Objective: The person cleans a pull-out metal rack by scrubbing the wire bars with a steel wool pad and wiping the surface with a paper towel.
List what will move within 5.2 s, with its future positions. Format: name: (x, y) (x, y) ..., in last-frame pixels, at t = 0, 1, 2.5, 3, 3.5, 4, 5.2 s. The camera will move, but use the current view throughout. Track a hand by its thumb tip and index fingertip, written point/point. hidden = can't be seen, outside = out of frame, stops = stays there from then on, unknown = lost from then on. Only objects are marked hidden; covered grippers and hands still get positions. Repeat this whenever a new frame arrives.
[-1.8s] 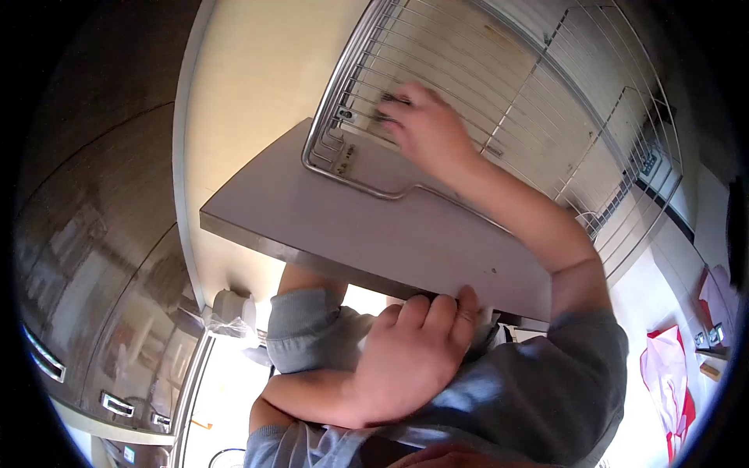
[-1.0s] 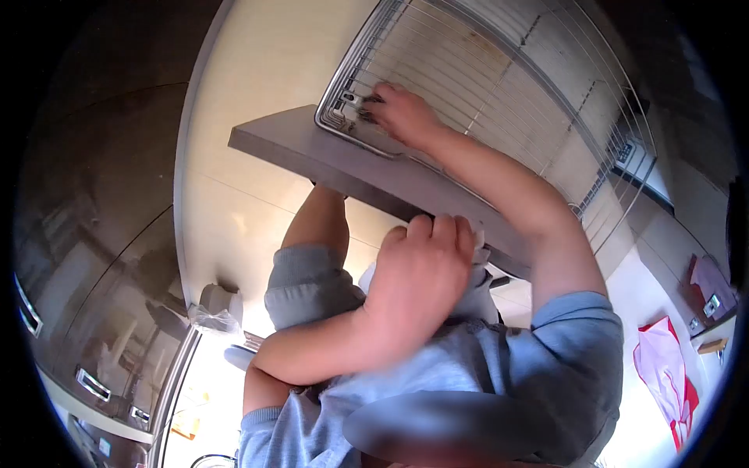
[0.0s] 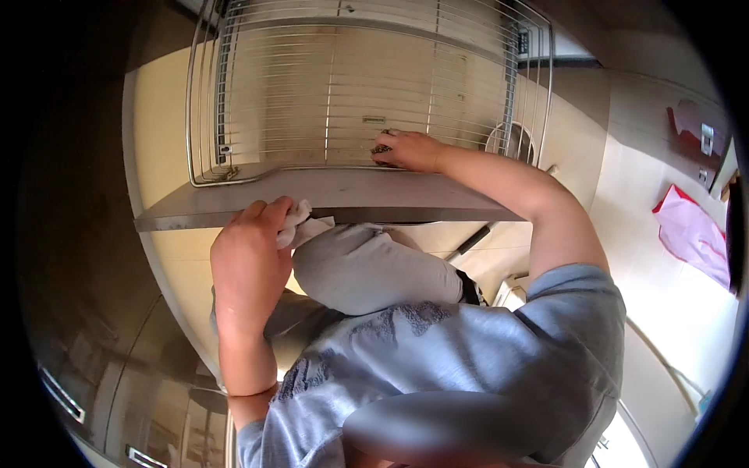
steel wool pad: (382, 151) (458, 114) (471, 113) (371, 98) (366, 75) (367, 54) (244, 37)
white paper towel: (295, 221) (352, 196) (356, 193) (355, 195) (349, 194) (351, 193) (153, 221)
left hand: (285, 232)/(286, 205) (328, 194)/(326, 188) (328, 193)/(329, 194) (336, 201)/(330, 194) (334, 197)/(328, 193) (333, 197)/(328, 196) (161, 234)/(143, 220)
right hand: (397, 163)/(384, 158) (454, 107)/(455, 109) (473, 111)/(472, 108) (383, 110)/(370, 97) (377, 78)/(376, 69) (372, 53)/(373, 46) (237, 41)/(235, 38)

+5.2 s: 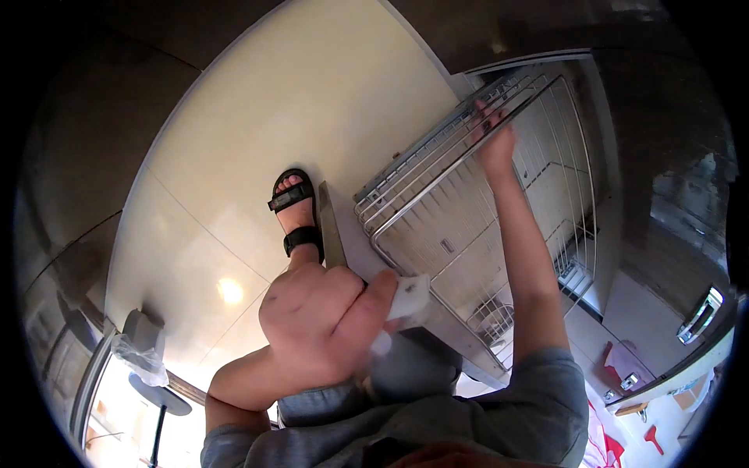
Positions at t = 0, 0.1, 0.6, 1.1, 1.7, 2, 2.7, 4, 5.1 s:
steel wool pad: (482, 119) (467, 126) (478, 174) (513, 184) (476, 246) (459, 270) stops
white paper towel: (406, 302) (401, 305) (332, 294) (427, 231) (513, 378) (531, 397) (518, 427) (520, 112) (520, 122)
left hand: (374, 308)/(381, 276) (375, 310)/(375, 278) (315, 296)/(310, 258) (472, 219)/(446, 158) (543, 377)/(530, 347) (541, 430)/(539, 391) (494, 440)/(513, 431) (457, 376)/(469, 355) (452, 383)/(466, 356)
right hand: (479, 118)/(477, 110) (465, 137)/(464, 122) (475, 168)/(480, 155) (518, 199)/(535, 168) (541, 369)/(533, 336) (529, 391)/(516, 373) (524, 428)/(525, 416) (504, 109)/(525, 106) (488, 138)/(505, 125)

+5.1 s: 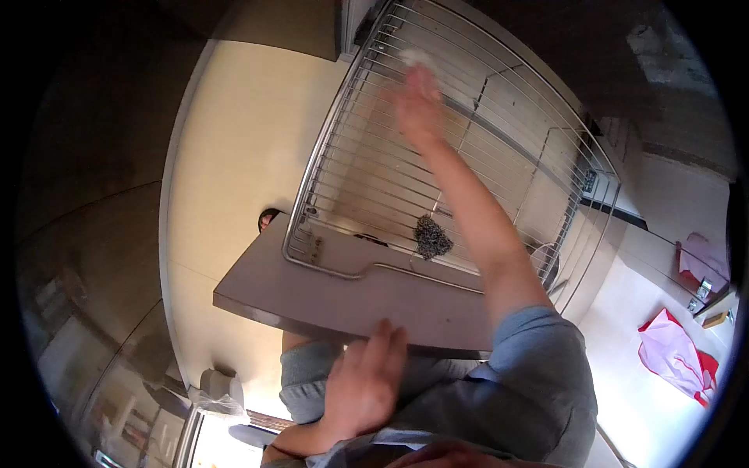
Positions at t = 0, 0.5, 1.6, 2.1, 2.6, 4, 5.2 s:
white paper towel: (417, 61) (437, 79) (422, 51) (509, 109) (523, 112) (573, 168) (556, 166)
right hand: (392, 96)/(406, 73) (440, 82)/(438, 73) (429, 63)/(432, 55) (502, 119)/(514, 107) (511, 116)/(517, 104) (565, 165)/(564, 164) (548, 167)/(553, 163)

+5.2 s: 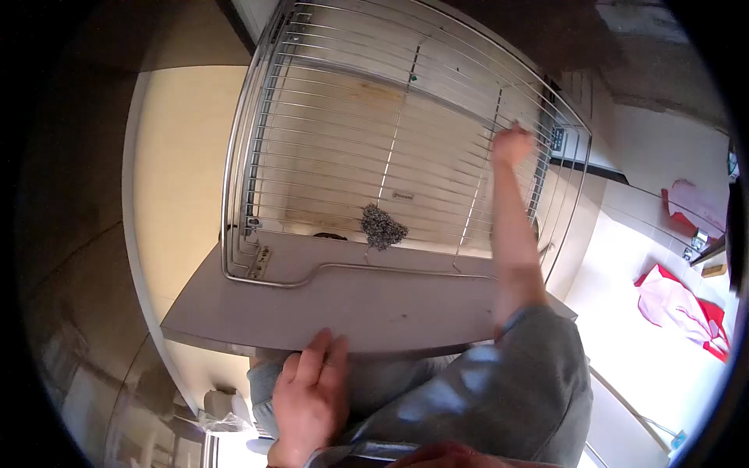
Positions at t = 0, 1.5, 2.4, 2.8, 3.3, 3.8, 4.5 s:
white paper towel: (517, 128) (444, 99) (298, 60) (300, 71) (393, 98) (283, 87) (276, 92)
left hand: (336, 370)/(340, 345) (333, 390)/(341, 351) (327, 404)/(335, 378) stops
right hand: (509, 130)/(513, 124) (432, 107)/(447, 95) (303, 77)/(298, 70) (319, 88)/(305, 78) (405, 114)/(393, 111) (295, 104)/(281, 97) (275, 105)/(267, 99)

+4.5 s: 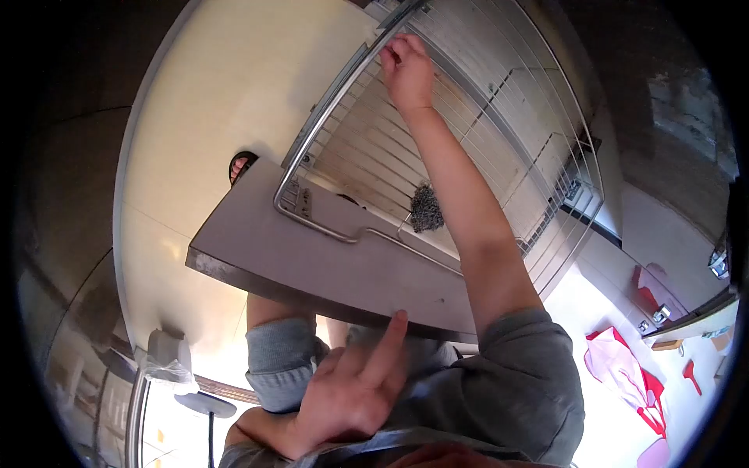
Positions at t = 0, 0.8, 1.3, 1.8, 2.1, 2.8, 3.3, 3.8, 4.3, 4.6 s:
steel wool pad: (426, 209) (426, 209) (426, 209) (426, 209) (426, 209) (426, 209) (426, 209) (426, 209) (426, 209) (454, 217)
white paper towel: (396, 42) (382, 53) (395, 70) (462, 140) (353, 66) (340, 76) (364, 104) (431, 143) (436, 168) (466, 208)
left hand: (380, 379)/(400, 352) (384, 375)/(403, 350) (383, 379)/(385, 363) (384, 381)/(382, 363) (383, 378)/(381, 362) (384, 380)/(382, 364) (384, 375)/(385, 362) (392, 376)/(411, 346) (386, 374)/(389, 360) (386, 373)/(389, 361)
right hand: (386, 53)/(382, 44) (373, 53)/(373, 46) (393, 80)/(399, 73) (457, 137)/(461, 126) (354, 72)/(354, 63) (343, 85)/(341, 71) (367, 117)/(369, 105) (429, 165)/(425, 141) (432, 181)/(435, 158) (464, 220)/(460, 190)

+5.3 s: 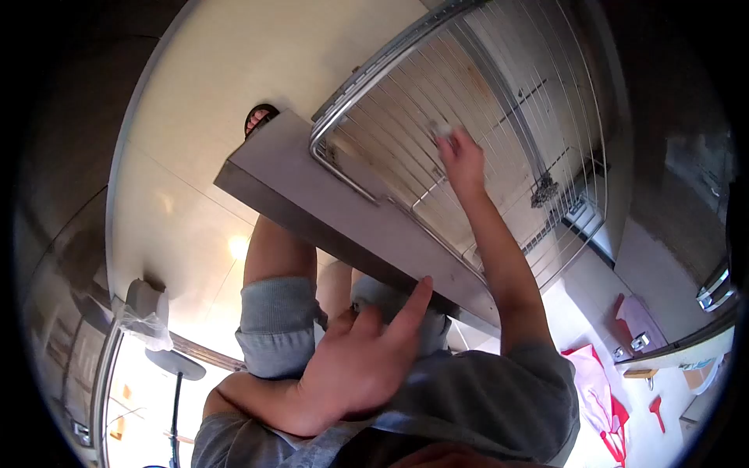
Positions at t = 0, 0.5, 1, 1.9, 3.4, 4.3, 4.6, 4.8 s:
white paper towel: (440, 130) (397, 75) (443, 159) (372, 94) (350, 86) (387, 130) (372, 119) (363, 109)
left hand: (401, 338)/(408, 317) (398, 343)/(402, 330) (398, 343)/(403, 332) (399, 342)/(403, 330) (397, 345)/(399, 333) stops
right hand: (439, 140)/(446, 139) (385, 77)/(389, 70) (441, 164)/(441, 161) (372, 102)/(369, 95) (351, 110)/(344, 104) (390, 150)/(380, 136) (377, 133)/(372, 125) (365, 125)/(359, 118)

